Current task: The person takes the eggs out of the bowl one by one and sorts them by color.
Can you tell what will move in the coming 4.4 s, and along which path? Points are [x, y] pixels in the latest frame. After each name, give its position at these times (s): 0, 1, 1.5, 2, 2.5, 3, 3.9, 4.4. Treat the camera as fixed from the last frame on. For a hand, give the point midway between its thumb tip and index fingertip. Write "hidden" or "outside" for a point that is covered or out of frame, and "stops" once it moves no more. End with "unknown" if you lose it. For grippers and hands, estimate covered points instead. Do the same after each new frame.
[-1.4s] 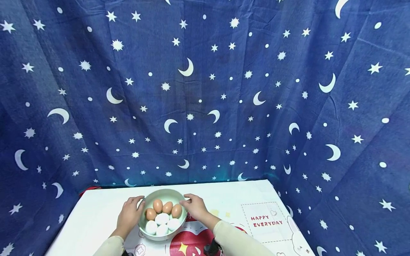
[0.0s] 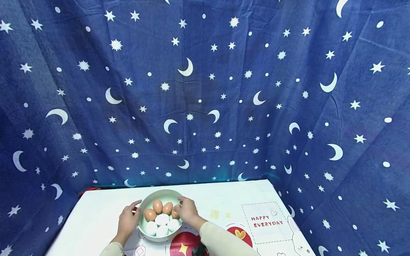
brown egg: [176, 213] hidden hidden hidden hidden hidden [171, 207] [171, 205]
right hand: [176, 204] [173, 210] [173, 212] [175, 213] [175, 213] [174, 212] [172, 207] [172, 205]

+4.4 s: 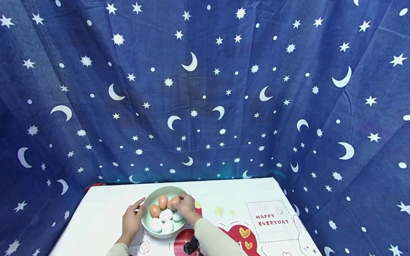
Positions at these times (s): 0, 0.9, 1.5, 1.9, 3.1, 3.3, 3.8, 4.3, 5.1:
brown egg: [175, 203] [178, 198] [195, 191] [204, 195] [220, 203] stops
right hand: [175, 202] [178, 198] [196, 191] [205, 193] [222, 201] [222, 202] [222, 202] [223, 201] [222, 191]

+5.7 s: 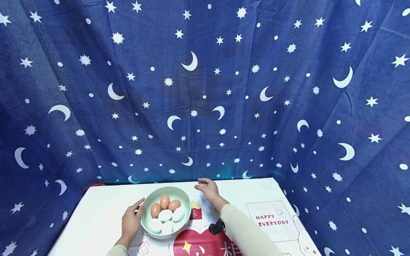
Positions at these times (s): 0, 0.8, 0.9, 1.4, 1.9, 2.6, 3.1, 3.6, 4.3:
right hand: [198, 185] [174, 196] [173, 196] [172, 200] [173, 203] [171, 208] [171, 208] [169, 209] [170, 201]

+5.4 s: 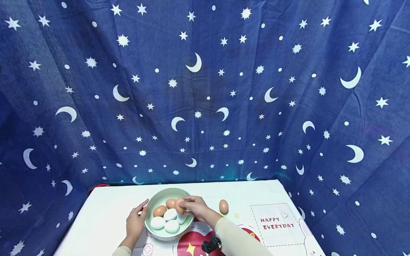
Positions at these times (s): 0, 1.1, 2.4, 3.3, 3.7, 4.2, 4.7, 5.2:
brown egg: [181, 206] [193, 214] [237, 202] [235, 206] stops
right hand: [179, 204] [194, 210] [240, 200] [237, 203] stops

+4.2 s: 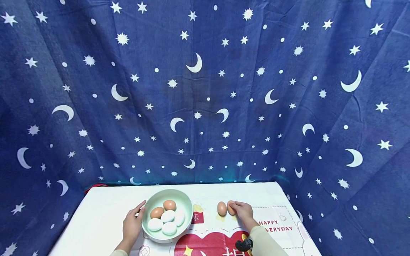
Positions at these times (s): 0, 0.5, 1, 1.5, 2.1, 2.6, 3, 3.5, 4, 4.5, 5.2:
right hand: [234, 204] [234, 204] [234, 204] [234, 204] [235, 204] [236, 204] [238, 196] [212, 184] [184, 190] [174, 194] [170, 200]

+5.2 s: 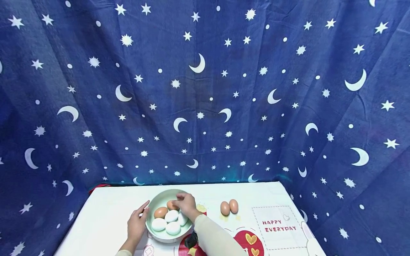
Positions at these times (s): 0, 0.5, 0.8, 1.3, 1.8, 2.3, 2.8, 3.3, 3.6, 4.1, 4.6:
brown egg: [172, 205] [172, 205] [172, 204] [172, 204] [172, 204] [171, 202] [171, 201] [173, 200] [176, 201] [185, 204] [201, 214]
right hand: [174, 200] [173, 203] [173, 204] [173, 205] [173, 204] [173, 202] [173, 200] [175, 200] [177, 201] [186, 205] [203, 213]

